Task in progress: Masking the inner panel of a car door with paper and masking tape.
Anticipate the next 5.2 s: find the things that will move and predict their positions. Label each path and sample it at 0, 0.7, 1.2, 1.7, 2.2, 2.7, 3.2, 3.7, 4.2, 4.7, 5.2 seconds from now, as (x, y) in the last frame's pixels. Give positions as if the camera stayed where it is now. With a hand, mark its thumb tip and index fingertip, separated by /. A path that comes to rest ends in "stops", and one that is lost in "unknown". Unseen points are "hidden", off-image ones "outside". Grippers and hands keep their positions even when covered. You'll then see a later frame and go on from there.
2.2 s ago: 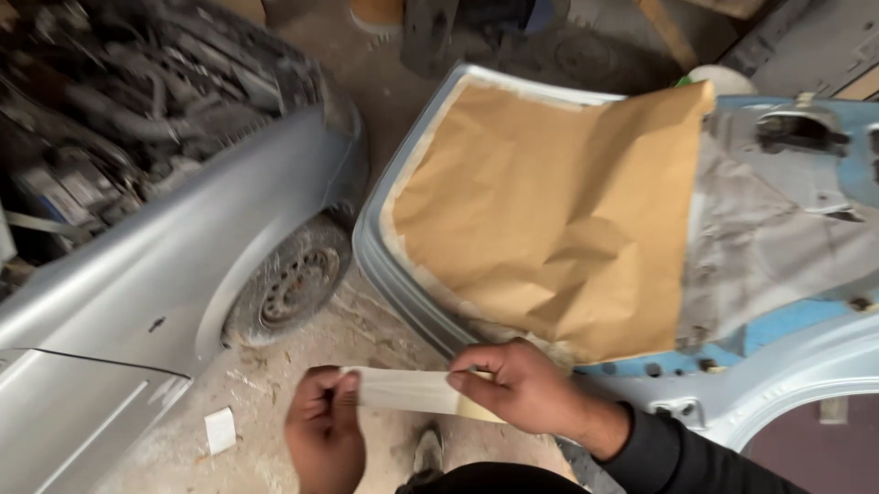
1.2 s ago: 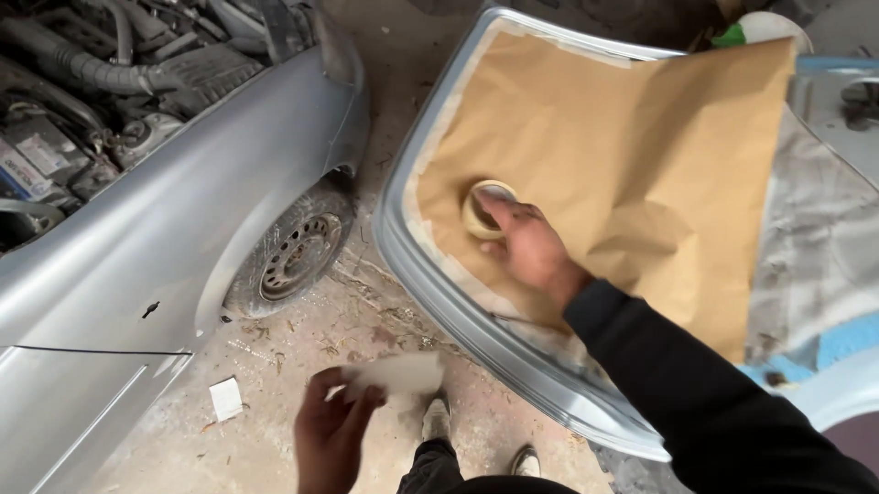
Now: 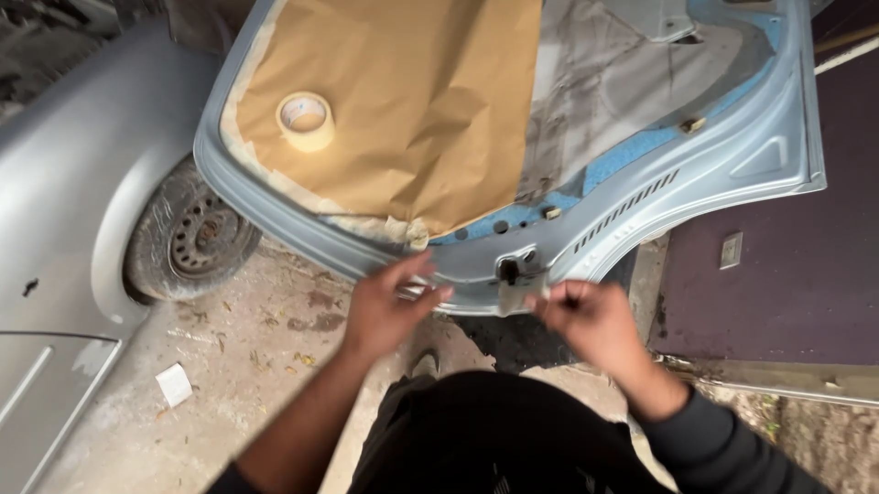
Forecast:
longer strip of masking tape: (514, 296) (437, 208) (434, 206) (436, 210) (443, 218) (440, 212) (442, 214) (432, 211) stops
left hand: (449, 294)/(428, 256) (442, 240)/(437, 217) (440, 245)/(438, 219) (435, 251)/(435, 224) (443, 249)/(447, 225) (441, 212)/(444, 214) (438, 241)/(437, 246) (431, 271)/(448, 249) (433, 276)/(456, 243) stops
right hand: (533, 307)/(539, 311) (489, 233)/(507, 237) (485, 239)/(503, 243) (480, 240)/(499, 246) (480, 245)/(498, 250) (478, 243)/(498, 246) (480, 246)/(502, 245) (483, 242)/(502, 239) stops

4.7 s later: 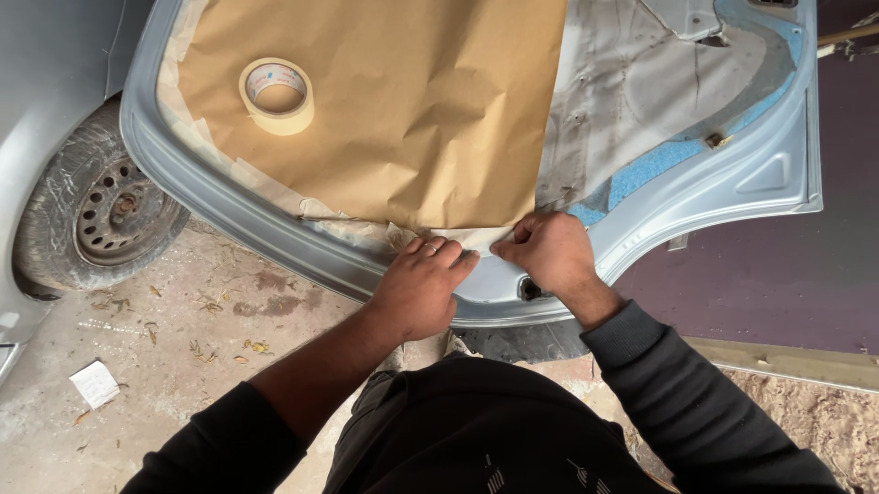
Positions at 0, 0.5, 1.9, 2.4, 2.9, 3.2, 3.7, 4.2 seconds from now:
longer strip of masking tape: (474, 240) (470, 239) (492, 249) stops
left hand: (445, 292)/(474, 254) (451, 290)/(476, 256) (458, 314)/(483, 254) (458, 312)/(482, 251) (464, 308)/(483, 252) (474, 253)/(482, 229) (465, 238)/(480, 227) (462, 254)/(476, 245)
right hand: (500, 256)/(518, 252) (501, 255)/(518, 253) (541, 223)/(552, 209) (515, 216)/(526, 212) (515, 209)/(521, 206) (515, 233)/(524, 189) (512, 218)/(523, 200) (516, 220)/(532, 190)

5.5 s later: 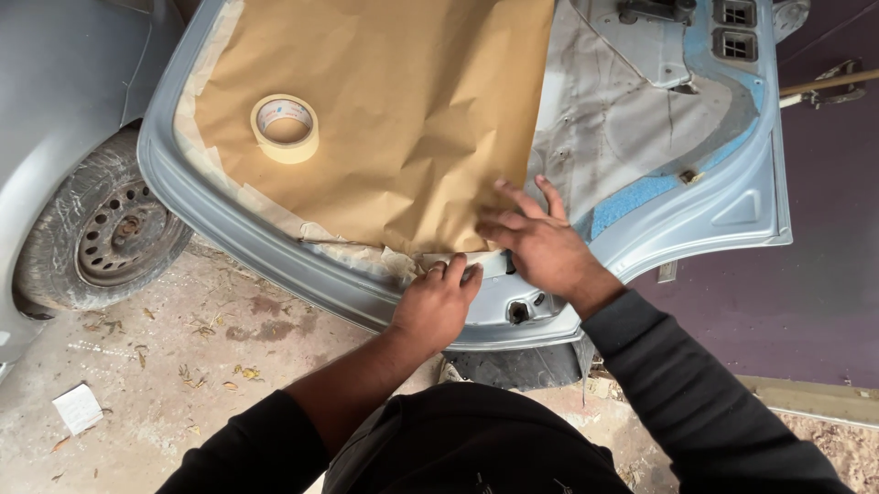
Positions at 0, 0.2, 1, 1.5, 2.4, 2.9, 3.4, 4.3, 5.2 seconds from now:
roll of masking tape: (284, 128) (284, 128) (284, 128) (284, 128) (284, 128) (284, 128) (284, 128) (289, 132) (576, 451)
left hand: (460, 282)/(474, 266) (455, 279)/(469, 262) (467, 292)/(470, 262) (473, 331)/(450, 270) (425, 265)/(431, 268) (423, 272)/(426, 274) (435, 267)/(434, 268) (303, 157)/(287, 150) (494, 384)/(502, 382)
right hand: (514, 250)/(481, 233) (516, 253)/(500, 245) (489, 290)/(484, 272) (462, 315)/(468, 268) (435, 321)/(429, 286) (472, 312)/(461, 279) (479, 311)/(468, 284) (531, 348)/(535, 334) (533, 468)/(538, 392)

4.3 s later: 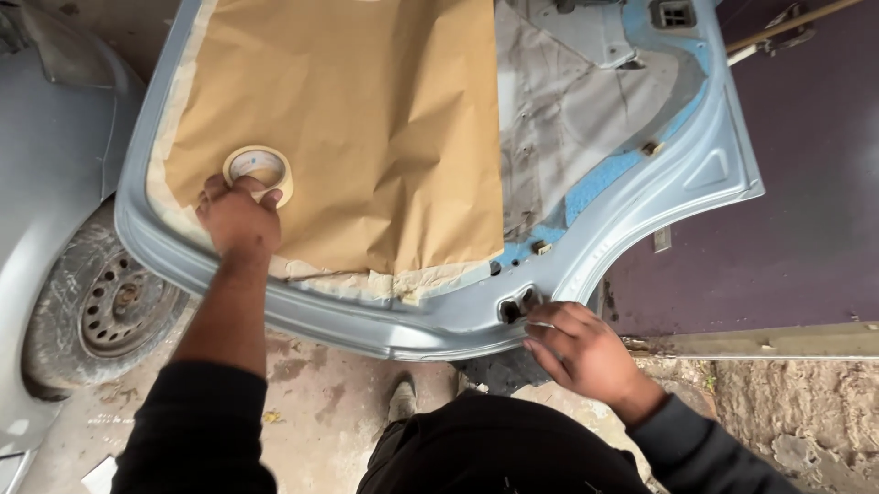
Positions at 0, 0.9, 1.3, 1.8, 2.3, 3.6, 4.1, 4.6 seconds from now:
roll of masking tape: (258, 176) (565, 430) (725, 466) outside outside (670, 431) (687, 437) (697, 439)
short strip of masking tape: hidden hidden hidden (656, 448) hidden (451, 263) stops
left hand: (280, 196)/(263, 192) (496, 384)/(503, 380) (592, 422)/(597, 357) (637, 453)/(636, 439) (652, 447)/(659, 451) (451, 275)/(438, 281) (449, 275)/(422, 282) (422, 286)/(407, 271)
right hand: (528, 341)/(529, 328) (548, 460)/(539, 384) (646, 475)/(650, 407) outside/(691, 436) outside/(716, 441) (663, 424)/(651, 415) (674, 423)/(662, 416) (687, 424)/(676, 413)

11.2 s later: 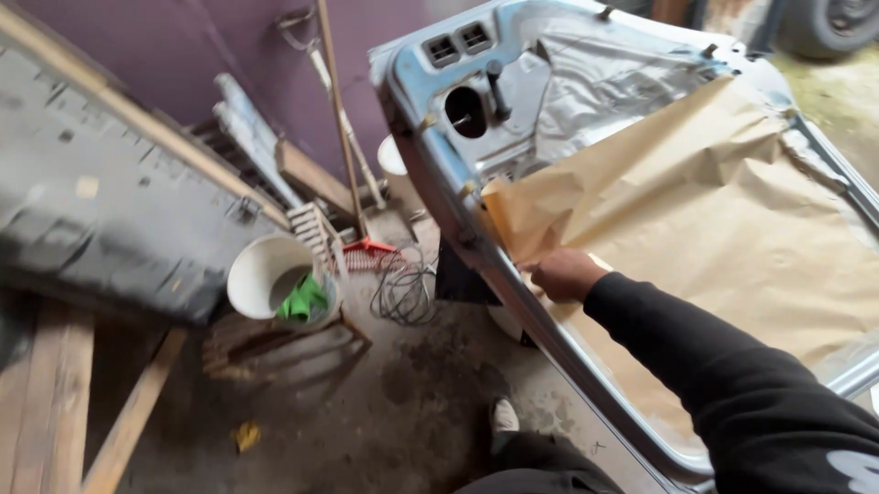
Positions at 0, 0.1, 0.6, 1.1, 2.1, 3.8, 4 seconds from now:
roll of masking tape: (597, 262) (598, 261) (599, 258) (590, 269) (563, 299) (771, 286) (771, 286)
right hand: (548, 284)/(544, 286) (551, 283)/(546, 285) (544, 276)/(525, 282) (527, 263)/(524, 265) (547, 324)/(571, 278) (704, 212)/(767, 213) (706, 194)/(744, 191)

